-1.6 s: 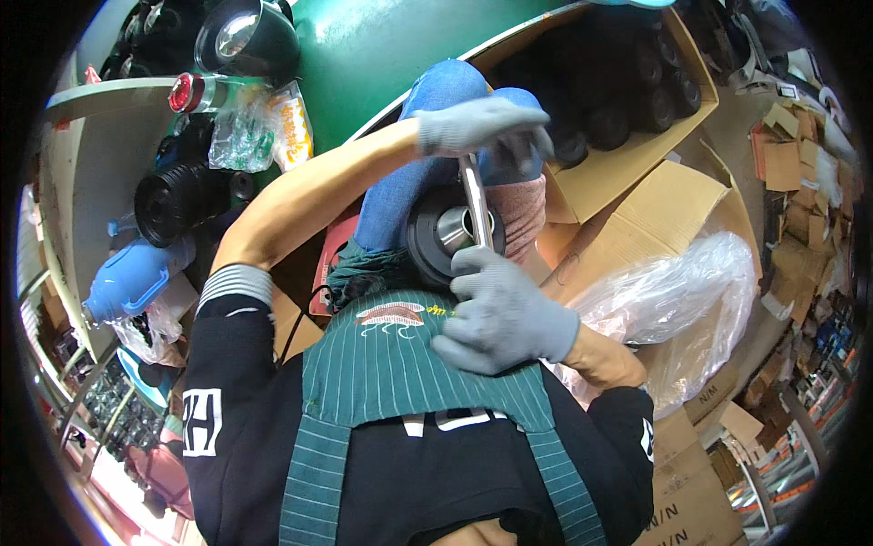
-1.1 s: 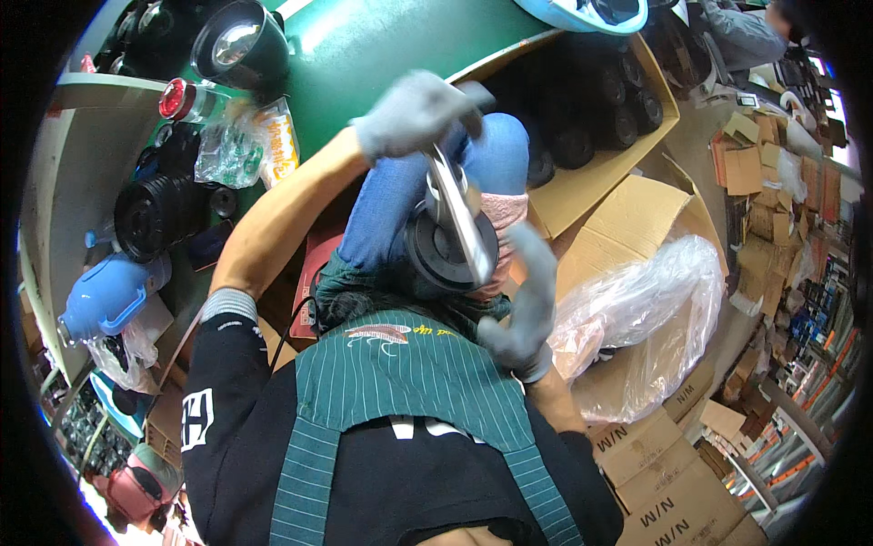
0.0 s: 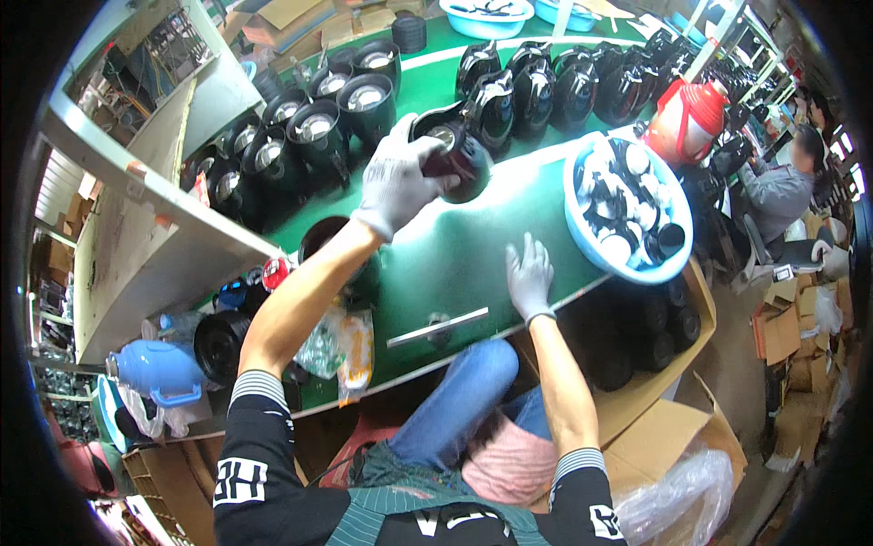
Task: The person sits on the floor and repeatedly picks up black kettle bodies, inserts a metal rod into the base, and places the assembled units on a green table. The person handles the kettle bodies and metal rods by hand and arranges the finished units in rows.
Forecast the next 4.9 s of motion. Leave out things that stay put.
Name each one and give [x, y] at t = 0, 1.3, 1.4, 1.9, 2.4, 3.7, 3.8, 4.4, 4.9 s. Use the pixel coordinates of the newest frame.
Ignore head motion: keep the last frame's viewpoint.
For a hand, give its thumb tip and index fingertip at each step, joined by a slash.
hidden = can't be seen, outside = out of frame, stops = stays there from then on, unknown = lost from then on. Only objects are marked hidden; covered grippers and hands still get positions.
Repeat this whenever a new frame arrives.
black kettle body: [454, 157] [449, 128] stops
black kettle body: [368, 109] [461, 123] [473, 238] [491, 426] [416, 354] [463, 409] [463, 409] [465, 422] [476, 428]
left hand: [446, 184]/[442, 148] [407, 137]/[425, 116] [422, 264]/[446, 246] [464, 453]/[491, 442] [409, 365]/[427, 357] [448, 409]/[466, 402] [443, 411]/[461, 402] [422, 417]/[434, 389] [426, 436]/[446, 422]
right hand: [506, 250]/[529, 234] [509, 254]/[545, 190] [508, 311]/[522, 255] [552, 477]/[558, 451] [599, 353]/[593, 350] [499, 504]/[554, 450] [498, 497]/[551, 449] [561, 475]/[565, 407] [572, 418]/[543, 392]

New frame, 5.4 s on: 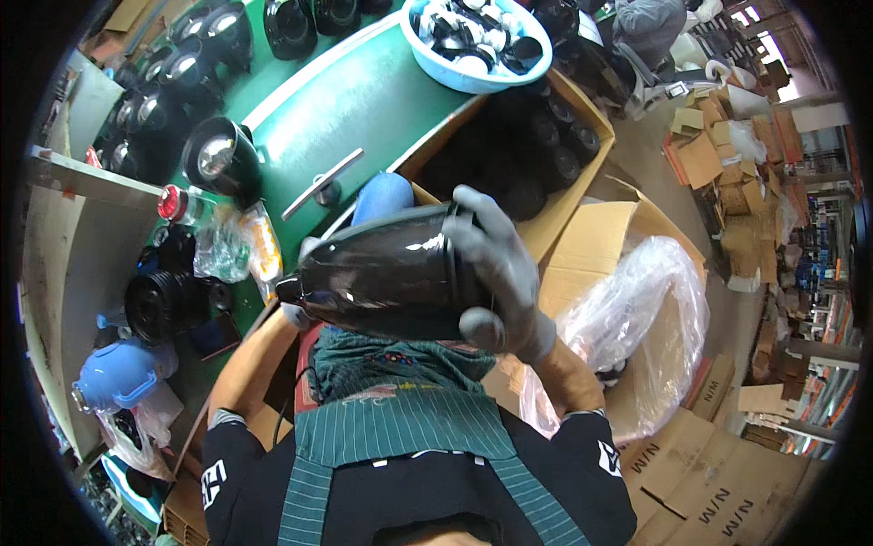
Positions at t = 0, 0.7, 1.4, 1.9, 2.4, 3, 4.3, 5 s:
metal T-handle wrench: [323, 184] [323, 184] [323, 184] [323, 184] [323, 184] [323, 184] [421, 238] [420, 253]
black kettle body: [382, 273] [368, 336] [392, 261] [405, 281] [382, 284] [348, 257] [409, 325] [409, 325]
round black base cap: [471, 270] [392, 325] [479, 244] [483, 269] [456, 267] [446, 259] [411, 300] [411, 300]
left hand: [339, 260]/[351, 244] [411, 329]/[430, 306] [345, 253]/[341, 215] [350, 273]/[369, 248] [329, 274]/[351, 245] [312, 235]/[323, 193] [398, 257]/[417, 224] [473, 303]/[459, 226]
right hand: [464, 340]/[444, 221] [407, 423]/[361, 396] [479, 215]/[470, 182] [460, 216]/[433, 241] [437, 217]/[402, 234] [467, 225]/[406, 218] [514, 228]/[471, 207] [396, 212]/[376, 208]

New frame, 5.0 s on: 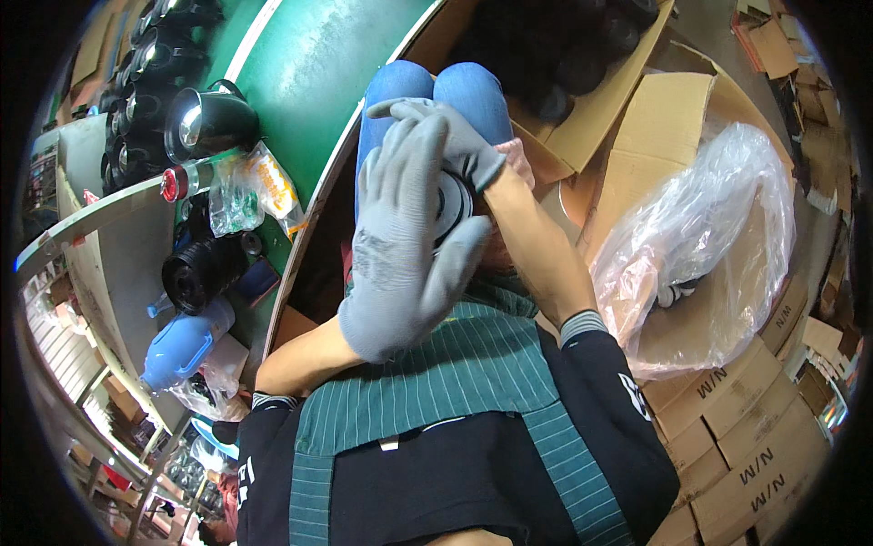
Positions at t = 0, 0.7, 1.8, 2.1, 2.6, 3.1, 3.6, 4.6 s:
metal T-handle wrench: [414, 160] [414, 180] hidden hidden [386, 178] [394, 197] [406, 203] [322, 91]
black kettle body: [450, 218] [450, 218] [450, 218] [450, 218] [450, 218] [450, 218] [450, 218] [437, 237]
round black base cap: [450, 205] [450, 205] [450, 205] [450, 205] [450, 205] [450, 205] [450, 205] [431, 210]
left hand: [475, 228]/[435, 124] [437, 88]/[468, 117] [415, 214]/[389, 216] [408, 198]/[375, 207] [410, 217]/[361, 231] [414, 228]/[357, 231] [398, 229]/[363, 211] [324, 112]/[307, 131]
right hand: [393, 116]/[373, 115] [469, 300]/[492, 284] [412, 66]/[356, 85] [423, 73]/[364, 59] [390, 96]/[371, 111] [449, 107]/[460, 141] [499, 159]/[513, 197] [436, 271]/[451, 188]

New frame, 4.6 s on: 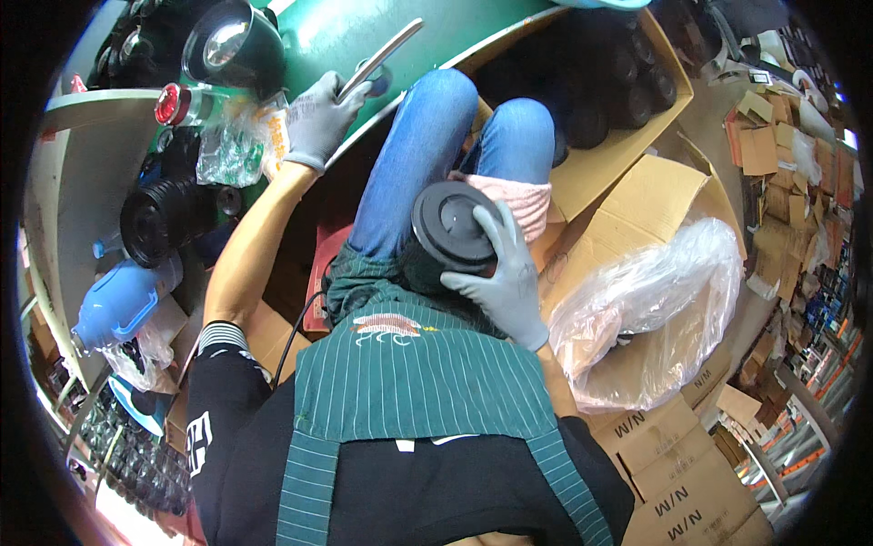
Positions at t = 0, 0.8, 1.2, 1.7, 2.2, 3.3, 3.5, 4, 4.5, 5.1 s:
metal T-handle wrench: [374, 66] [356, 69] stops
black kettle body: [443, 248] outside outside outside stops
black kettle body: hidden outside outside outside outside [263, 196] [290, 194] [338, 146] [394, 153] [392, 181]
round black base cap: hidden hidden hidden hidden hidden hidden hidden [527, 77] [501, 154] [516, 181]
left hand: [369, 88]/[340, 100] outside outside outside [365, 63]/[388, 37] [280, 172]/[276, 162] [283, 179]/[279, 172] [302, 155]/[301, 148] [313, 138]/[337, 123] [285, 149]/[324, 123]
right hand: [445, 283]/[481, 209] [442, 17]/outside [440, 35]/[467, 4] [438, 32]/[465, 2] [435, 57]/[433, 30] [504, 88]/[521, 77] [497, 89]/[507, 87] [512, 83]/[538, 69] [470, 251]/[503, 123] [543, 237]/[520, 117]

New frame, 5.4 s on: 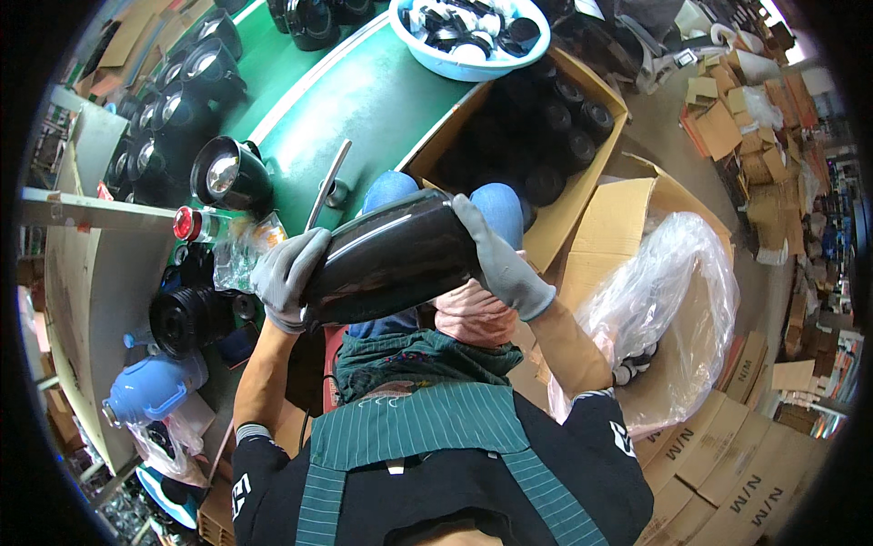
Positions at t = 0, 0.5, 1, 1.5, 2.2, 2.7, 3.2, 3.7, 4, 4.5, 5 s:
black kettle body: [386, 259] [390, 247] [375, 256] [353, 292] [373, 287] [399, 254] [427, 255] [411, 274] [396, 261] [381, 264] [405, 260]
round black base cap: [464, 236] [484, 241] [462, 250] [449, 274] [471, 277] [470, 239] [505, 243] [483, 267] [482, 246] [457, 243] [471, 243]
left hand: [324, 263]/[323, 230] [334, 244]/[336, 220] [327, 251]/[327, 213] [305, 283]/[301, 243] [280, 253]/[325, 249] [334, 259]/[354, 232] [359, 257]/[373, 227] [387, 270]/[396, 246] [346, 268]/[361, 252] [314, 260]/[311, 216] [336, 272]/[356, 250]
right hand: [471, 193]/[435, 203] [487, 273]/[470, 194] [473, 229]/[446, 203] [440, 238]/[423, 209] [487, 278]/[446, 201] [468, 202]/[441, 200] [502, 229]/[493, 185] [502, 250]/[495, 192] [491, 294]/[483, 196] [461, 233]/[425, 231] [472, 189]/[430, 203]

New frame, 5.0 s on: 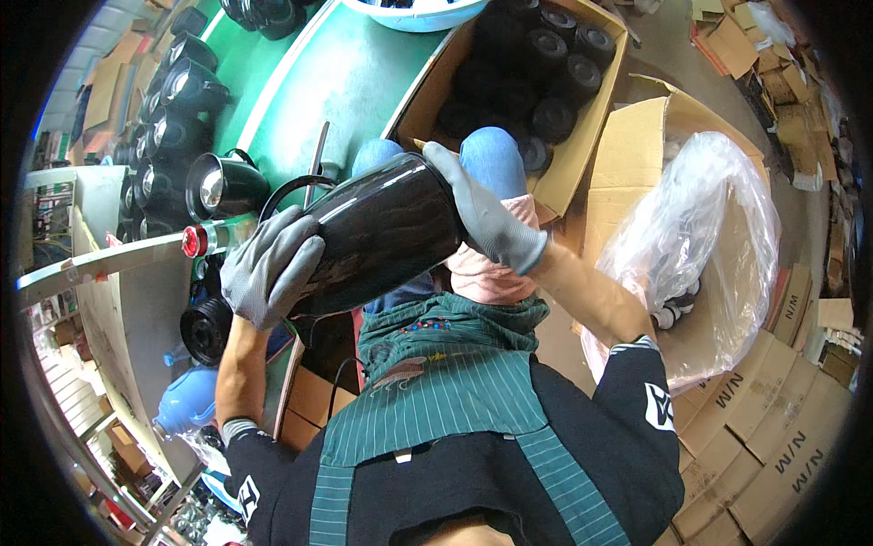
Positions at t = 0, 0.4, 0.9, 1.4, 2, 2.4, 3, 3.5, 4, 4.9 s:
metal T-handle wrench: [318, 162] [318, 162] [318, 162] [318, 162] [318, 162] [318, 162] [317, 164] [412, 231] [396, 227] [421, 233]
black kettle body: [371, 235] [361, 246] [356, 235] [342, 251] [356, 253] [390, 264] [415, 267] [394, 279] stops
round black base cap: [447, 201] [426, 209] [444, 202] [428, 228] [440, 226] [460, 229] [405, 234] [395, 267] stops
left hand: [312, 261]/[320, 236] [336, 263]/[338, 229] [319, 250]/[314, 207] [286, 246]/[286, 205] [315, 251]/[310, 220] [342, 266]/[350, 218] [327, 181]/[307, 165] [408, 277]/[399, 221] [500, 278]/[472, 201] [437, 168]/[441, 208]
right hand: [439, 142]/[406, 166] [446, 285]/[415, 163] [446, 198]/[411, 173] [440, 244]/[417, 158] [457, 280]/[441, 166] [457, 181]/[429, 183] [408, 236]/[405, 184] [455, 166]/[423, 164] [371, 193]/[341, 198] [458, 339]/[486, 319]

